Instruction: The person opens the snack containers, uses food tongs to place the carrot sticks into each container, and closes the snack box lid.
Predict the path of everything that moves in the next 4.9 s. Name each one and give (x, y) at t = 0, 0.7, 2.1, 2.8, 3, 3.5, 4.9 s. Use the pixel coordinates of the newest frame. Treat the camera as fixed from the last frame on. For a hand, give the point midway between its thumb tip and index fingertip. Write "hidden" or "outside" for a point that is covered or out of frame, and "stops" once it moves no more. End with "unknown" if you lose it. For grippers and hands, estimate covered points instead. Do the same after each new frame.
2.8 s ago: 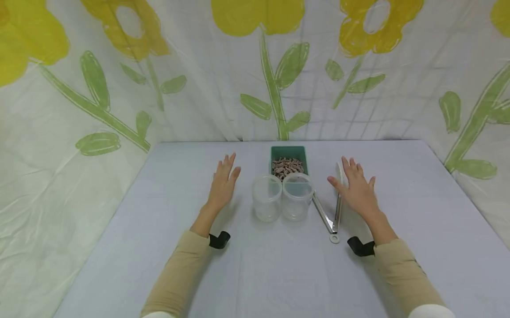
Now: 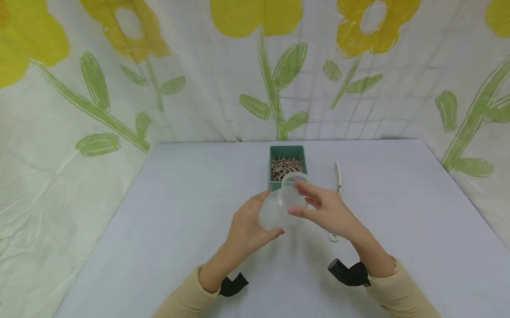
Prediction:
clear plastic jar: (276, 210) (272, 228) (265, 197) stops
clear plastic jar: (296, 192) (296, 192) (296, 192) (296, 192) (296, 192) (297, 198) (297, 224)
round clear plastic lid: (293, 200) (292, 219) (259, 256) stops
round clear plastic lid: (296, 183) (296, 183) (296, 183) (296, 183) (296, 183) (298, 185) (313, 210)
left hand: (274, 211) (275, 228) (261, 195) (260, 198) (260, 198) (261, 199) (280, 219)
right hand: (291, 195) (283, 215) (251, 260) (249, 256) (252, 239) (294, 181) (306, 211)

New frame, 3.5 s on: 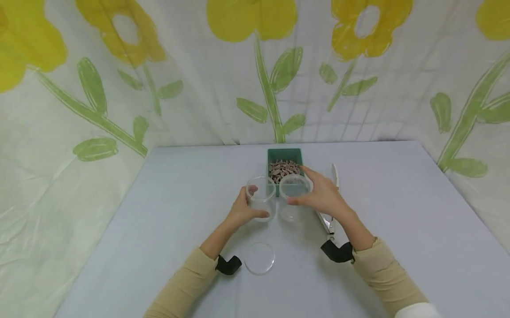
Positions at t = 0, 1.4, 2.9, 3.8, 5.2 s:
clear plastic jar: (294, 200) (295, 227) (287, 218) (287, 220) (295, 264)
round clear plastic lid: (296, 187) (310, 212) (304, 210) (306, 213) (317, 247)
left hand: (259, 201) (277, 221) (282, 218) (281, 220) (297, 262)
right hand: (292, 183) (303, 213) (298, 204) (298, 210) (316, 244)

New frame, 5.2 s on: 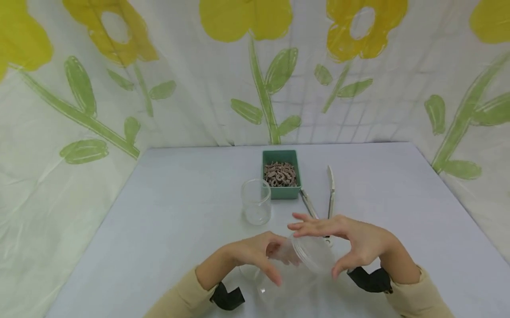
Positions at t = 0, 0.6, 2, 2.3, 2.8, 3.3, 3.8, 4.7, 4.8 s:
clear plastic jar: (290, 270) (296, 223) (297, 204) stops
round clear plastic lid: (313, 253) (311, 212) (306, 252) (298, 257) stops
white-tipped metal food tongs: (322, 208) (322, 208) (322, 208) (322, 208) (322, 208) (322, 208) (319, 210) (336, 194) (341, 187)
left hand: (292, 267) (294, 225) (291, 207) (290, 207) (286, 210) (271, 236) (243, 205) (249, 199) (248, 200)
right hand: (312, 251) (304, 205) (300, 250) (292, 257) (290, 258) (330, 203) (319, 213) (339, 200) (343, 194)

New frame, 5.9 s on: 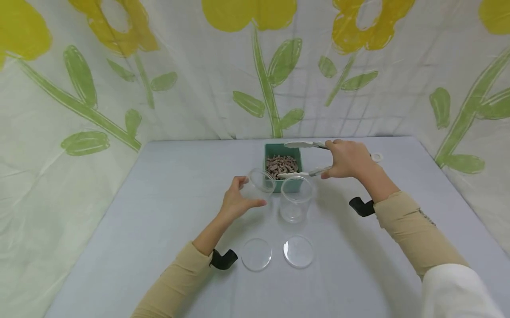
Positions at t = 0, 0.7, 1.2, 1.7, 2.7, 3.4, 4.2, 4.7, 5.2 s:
white-tipped metal food tongs: (324, 159) (307, 162) (308, 164) (309, 166) (311, 160) (316, 158) (322, 154) (320, 157) (312, 164)
bunch of brownish snack sticks: hidden hidden (279, 164) (279, 164) (278, 158) (280, 153) (282, 147) (278, 148) (264, 159)
right hand: (321, 162) (307, 171) (309, 171) (310, 172) (312, 168) (317, 165) (325, 158) (323, 158) (314, 168)

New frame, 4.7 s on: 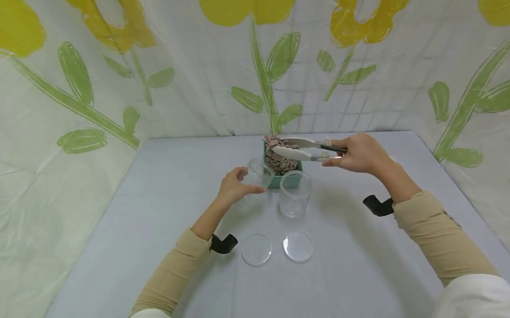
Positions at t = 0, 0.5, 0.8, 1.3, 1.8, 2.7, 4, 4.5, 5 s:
clear plastic jar: (254, 182) (255, 184) (254, 187) (256, 190) (255, 189) (254, 189) (249, 192) stops
white-tipped metal food tongs: (319, 152) (311, 159) (310, 161) (311, 163) (311, 165) (309, 168) (324, 146) (306, 154) (305, 159)
bunch of brownish snack sticks: (277, 144) (263, 155) (261, 157) (263, 162) (262, 165) (258, 177) (252, 202) stops
left hand: (251, 179) (252, 182) (252, 182) (252, 183) (252, 183) (251, 184) (247, 188) stops
right hand: (322, 154) (313, 163) (313, 165) (314, 169) (317, 174) (309, 175) (324, 151) (307, 162) (307, 165)

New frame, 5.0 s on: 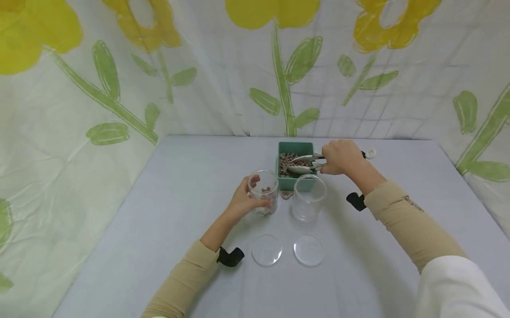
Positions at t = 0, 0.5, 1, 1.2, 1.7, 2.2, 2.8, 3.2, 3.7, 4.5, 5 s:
clear plastic jar: (264, 193) (264, 192) (268, 187) (269, 181) (274, 181) (275, 183) (270, 183) (272, 191) (266, 184) (269, 187) (258, 186)
white-tipped metal food tongs: (321, 163) (327, 159) (337, 149) (334, 147) (321, 152) (313, 157) (315, 164) (316, 163) (326, 161) (319, 167) (332, 153)
bunch of brownish snack sticks: (265, 203) (265, 202) (266, 201) (266, 197) (270, 197) (275, 198) (269, 197) (271, 204) (276, 197) (276, 199) (258, 200)
bunch of brownish snack sticks: (296, 164) (298, 159) (303, 145) (300, 141) (284, 147) (276, 152) (273, 162) (272, 197) (273, 192) (274, 194) (258, 195)
left hand: (261, 189) (262, 187) (268, 178) (269, 173) (273, 172) (274, 173) (270, 171) (271, 178) (260, 180) (264, 180) (256, 179)
right hand: (323, 169) (325, 163) (333, 151) (332, 150) (318, 155) (310, 159) (316, 165) (316, 166) (327, 166) (320, 170) (333, 160)

